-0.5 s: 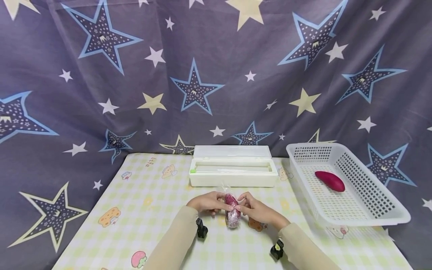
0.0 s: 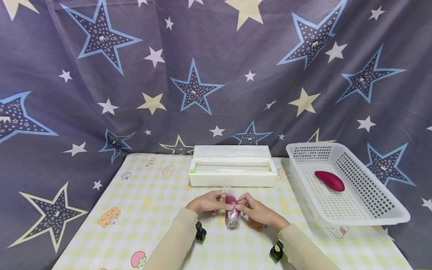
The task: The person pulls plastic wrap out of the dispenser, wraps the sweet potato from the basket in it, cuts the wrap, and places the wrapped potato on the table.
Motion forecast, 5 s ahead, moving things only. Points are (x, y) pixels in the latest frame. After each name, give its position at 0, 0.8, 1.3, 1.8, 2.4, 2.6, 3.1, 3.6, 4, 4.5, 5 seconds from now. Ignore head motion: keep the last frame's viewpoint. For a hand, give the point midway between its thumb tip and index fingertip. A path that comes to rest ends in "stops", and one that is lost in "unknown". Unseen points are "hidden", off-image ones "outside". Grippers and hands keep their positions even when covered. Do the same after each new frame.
plastic-wrapped purple sweet potato: (232, 211) (232, 212) (232, 211) (233, 211) (233, 212) (233, 212) (233, 212) (231, 211) (230, 209) (231, 208) (228, 203)

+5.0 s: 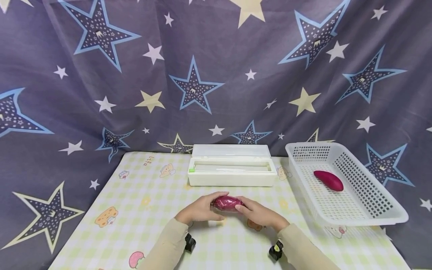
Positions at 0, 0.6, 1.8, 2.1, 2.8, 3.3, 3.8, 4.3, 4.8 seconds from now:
plastic-wrapped purple sweet potato: (227, 203) (230, 197) (212, 193) (199, 191) (173, 187) (164, 186) (163, 187) stops
left hand: (222, 203) (222, 194) (198, 192) (185, 191) (158, 185) (149, 182) (149, 184) (148, 183) (147, 180)
right hand: (228, 200) (232, 193) (214, 192) (202, 192) (179, 189) (171, 189) (170, 193) (170, 193) (175, 189)

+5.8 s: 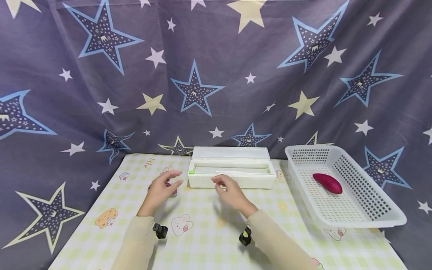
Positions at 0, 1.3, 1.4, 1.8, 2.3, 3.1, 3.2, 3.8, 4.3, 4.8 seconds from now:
left hand: (177, 176) (197, 170) (198, 170) (197, 170) (197, 170) (198, 170) (198, 169) (198, 165) (197, 161) (197, 158)
right hand: (208, 182) (259, 169) (259, 169) (259, 171) (259, 172) (260, 170) (260, 169) (262, 167) (263, 163) (266, 161)

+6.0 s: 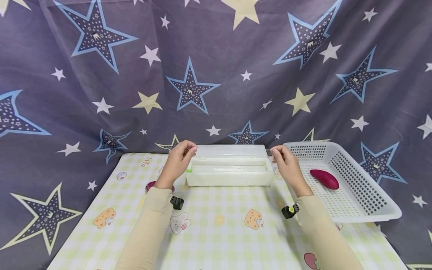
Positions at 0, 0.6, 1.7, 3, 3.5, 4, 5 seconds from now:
sheet of clear plastic wrap: (233, 156) (234, 154) (234, 148) (236, 145) (237, 148) (235, 155) (233, 170)
left hand: (192, 148) (190, 143) (188, 137) (187, 129) (186, 135) (187, 140) (189, 158)
right hand: (266, 150) (270, 145) (276, 137) (283, 130) (282, 135) (276, 143) (269, 160)

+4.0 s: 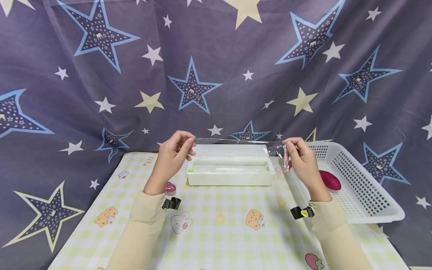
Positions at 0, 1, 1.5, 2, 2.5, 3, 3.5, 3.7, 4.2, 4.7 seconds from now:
sheet of clear plastic wrap: (237, 154) (234, 170) (233, 178) (234, 185) (234, 190) (233, 197) (232, 202) (232, 205) (231, 207) (231, 210)
left hand: (188, 140) (191, 157) (190, 167) (190, 175) (192, 184) (193, 193) (193, 206) (192, 209) (193, 212) (195, 220)
right hand: (278, 143) (271, 160) (268, 168) (268, 178) (266, 188) (262, 199) (260, 211) (259, 213) (257, 219) (257, 222)

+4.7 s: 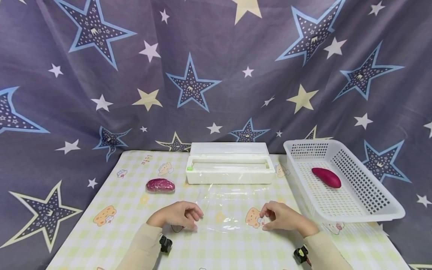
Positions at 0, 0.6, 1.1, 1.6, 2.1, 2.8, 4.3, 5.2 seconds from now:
left hand: (194, 220) (192, 222) (195, 211) (196, 200) (202, 191) (209, 187) (222, 187) (234, 192)
right hand: (256, 221) (258, 223) (256, 214) (257, 203) (264, 186) (281, 168) (316, 164) (322, 177)

